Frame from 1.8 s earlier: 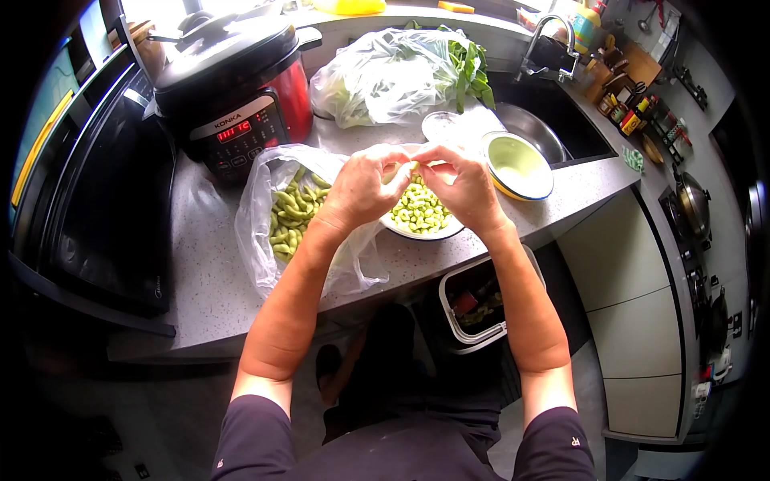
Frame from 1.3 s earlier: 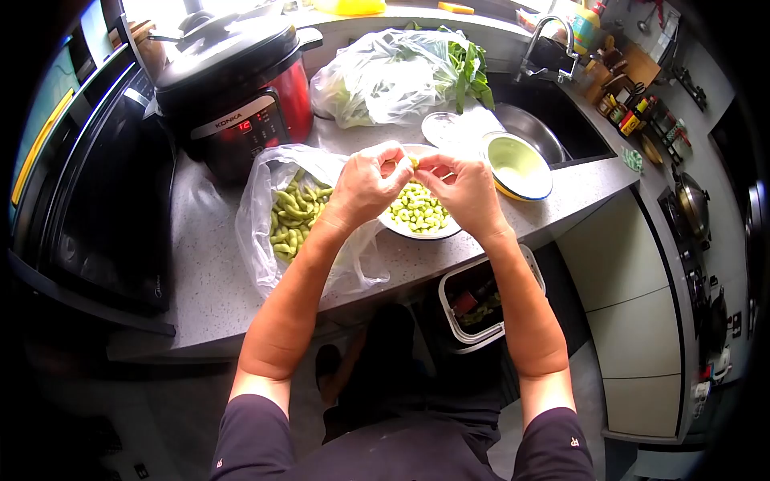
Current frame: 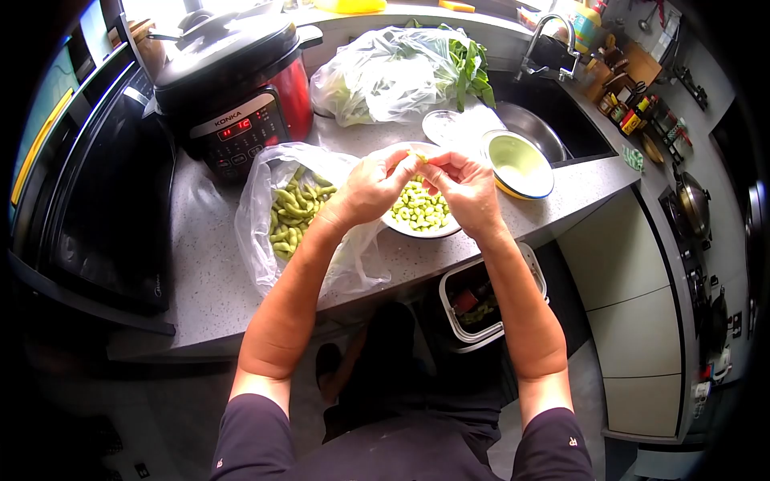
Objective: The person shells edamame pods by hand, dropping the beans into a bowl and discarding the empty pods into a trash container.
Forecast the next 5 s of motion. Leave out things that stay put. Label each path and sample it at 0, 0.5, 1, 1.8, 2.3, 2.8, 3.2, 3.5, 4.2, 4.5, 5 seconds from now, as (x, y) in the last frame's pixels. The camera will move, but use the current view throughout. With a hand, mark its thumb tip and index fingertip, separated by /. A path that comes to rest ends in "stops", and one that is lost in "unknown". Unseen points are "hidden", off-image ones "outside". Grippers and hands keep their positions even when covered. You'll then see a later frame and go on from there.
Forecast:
green edamame pod: (420, 159) (414, 150) (420, 155) (435, 153) (518, 207) hidden hidden hidden hidden hidden hidden
green edamame pod: hidden hidden hidden hidden hidden hidden hidden hidden (302, 198) (430, 205) (438, 156)
left hand: (420, 163)/(418, 163) (412, 158)/(410, 159) (409, 162)/(407, 160) (413, 178)/(411, 163) (392, 154)/(394, 159) (517, 291)/(522, 272) (518, 289)/(512, 283) (331, 204)/(333, 191) (289, 209)/(292, 194) (416, 211)/(427, 192) (434, 157)/(433, 150)
right hand: (421, 166)/(419, 165) (422, 156)/(419, 154) (424, 162)/(422, 157) (431, 162)/(433, 157) (514, 214)/(520, 201) (544, 277)/(544, 263) (554, 295)/(553, 281) (537, 296)/(534, 282) (510, 286)/(505, 270) (440, 222)/(440, 190) (428, 169)/(426, 163)

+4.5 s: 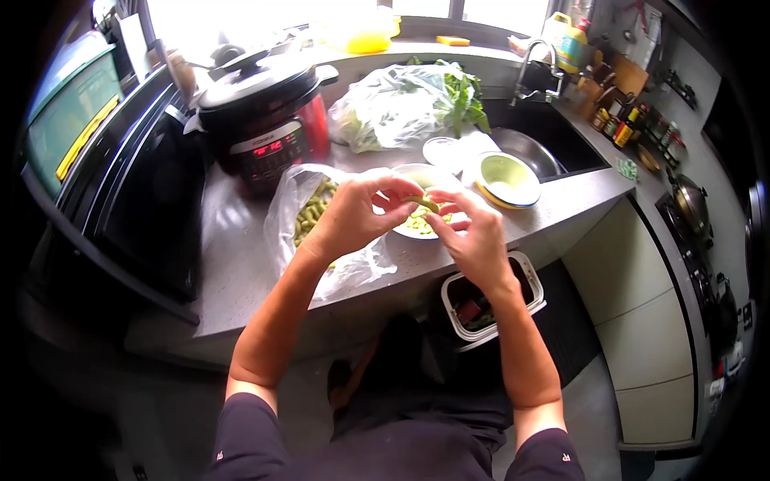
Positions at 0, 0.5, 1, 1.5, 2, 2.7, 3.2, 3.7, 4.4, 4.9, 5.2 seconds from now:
green edamame pod: (422, 203) (430, 170) (420, 174) (417, 177) (417, 175) (418, 168) (419, 169) (422, 173) (417, 176) stops
left hand: (411, 207)/(420, 194) (426, 170)/(427, 166) (420, 168)/(419, 169) (414, 166)/(416, 170) (413, 166)/(416, 172) (409, 160)/(414, 161) (410, 165)/(413, 162) (411, 169)/(416, 164) (411, 166)/(414, 169) (407, 170)/(412, 173) (413, 176)/(416, 179)
right hand: (430, 216)/(430, 193) (422, 180)/(422, 177) (416, 179)/(413, 185) (411, 183)/(408, 188) (411, 188)/(404, 190) (427, 180)/(420, 180) (429, 181)/(426, 179) (432, 175)/(419, 182) (428, 181)/(423, 183) (427, 181)/(422, 176) (430, 183)/(422, 171)

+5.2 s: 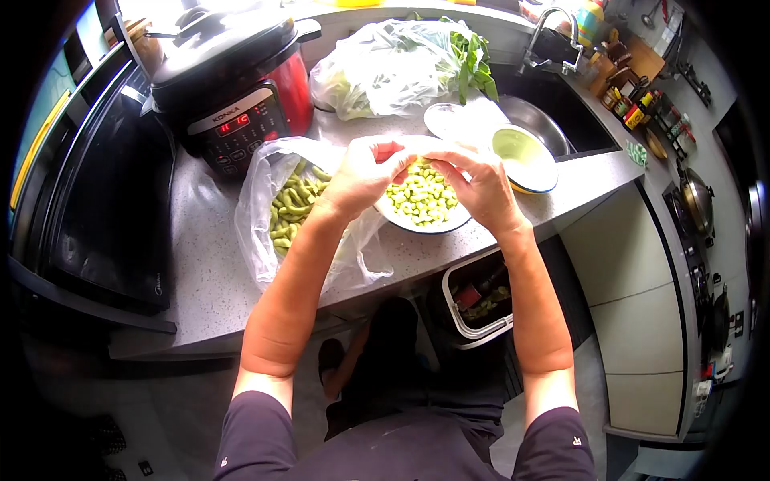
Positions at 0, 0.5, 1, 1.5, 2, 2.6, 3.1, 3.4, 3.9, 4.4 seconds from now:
green edamame pod: (420, 160) (423, 170) (428, 169) (465, 155) (460, 168) (462, 158) (444, 143) (445, 144) (434, 152) (424, 161)
left hand: (416, 155)/(419, 158) (424, 157)/(424, 163) (415, 141)/(419, 150) (468, 247)/(456, 241) (486, 294)/(482, 293) (434, 162)/(438, 165) (432, 156)/(437, 169) (432, 162)/(438, 175) (423, 150)/(431, 168) (420, 152)/(428, 165)
right hand: (439, 165)/(429, 149) (430, 178)/(421, 174) (437, 175)/(431, 169) (461, 167)/(457, 160) (455, 178)/(452, 174) (460, 167)/(451, 157) (443, 154)/(434, 145) (438, 151)/(433, 145) (430, 158)/(428, 157) (430, 156)/(426, 156)

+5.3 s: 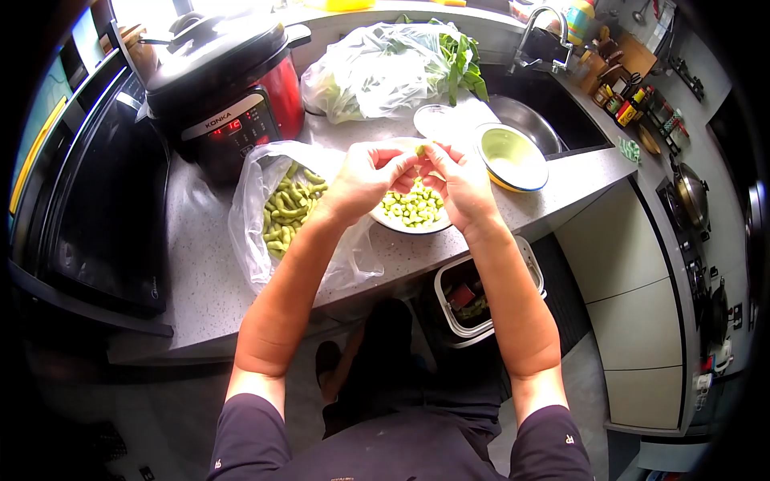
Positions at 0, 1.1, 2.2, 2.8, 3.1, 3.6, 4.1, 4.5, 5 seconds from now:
left hand: (416, 158)/(423, 162) (413, 149)/(415, 150) (411, 154)/(429, 160) (418, 150)/(420, 149) (416, 151)/(420, 154) (415, 145)/(429, 157) (425, 158)/(431, 166) (415, 161)/(408, 158) (397, 159)/(398, 151)

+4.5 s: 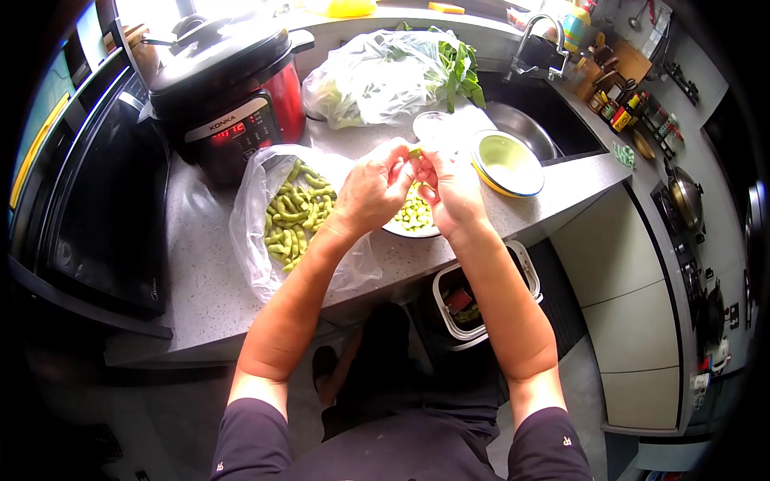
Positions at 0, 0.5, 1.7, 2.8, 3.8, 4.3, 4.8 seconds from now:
green edamame pod: hidden hidden (277, 217) (414, 164) (409, 165) (408, 170) (412, 156)
left hand: (415, 166)/(409, 163) (398, 165)/(399, 157) (282, 225)/(284, 211) (403, 182)/(414, 179) (408, 163)/(411, 168) (405, 167)/(404, 165) (411, 171)/(410, 168)
right hand: (427, 146)/(421, 152) (421, 149)/(415, 151) (503, 290)/(501, 285) (416, 172)/(416, 163) (412, 172)/(412, 167) (414, 167)/(407, 167) (418, 155)/(412, 151)

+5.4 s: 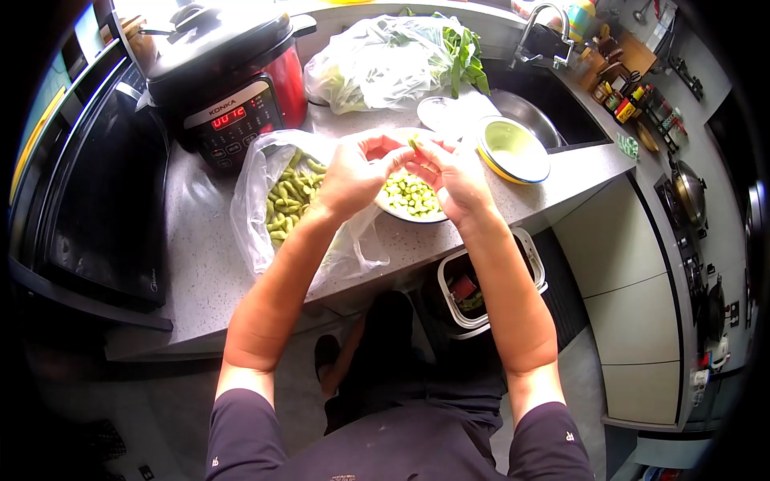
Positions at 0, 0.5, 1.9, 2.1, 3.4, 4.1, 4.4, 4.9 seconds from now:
left hand: (410, 155)/(411, 153) (412, 148)/(412, 147) (425, 160)/(426, 151) (422, 161)/(422, 150) (408, 142)/(413, 141) (410, 151)/(409, 142) (422, 156)/(417, 143) (413, 150)/(409, 145)
right hand: (422, 140)/(412, 138) (419, 145)/(415, 143) (435, 138)/(426, 134) (423, 151)/(420, 142) (420, 150)/(413, 147) (418, 158)/(420, 145) (431, 151)/(428, 146) (416, 163)/(421, 153)

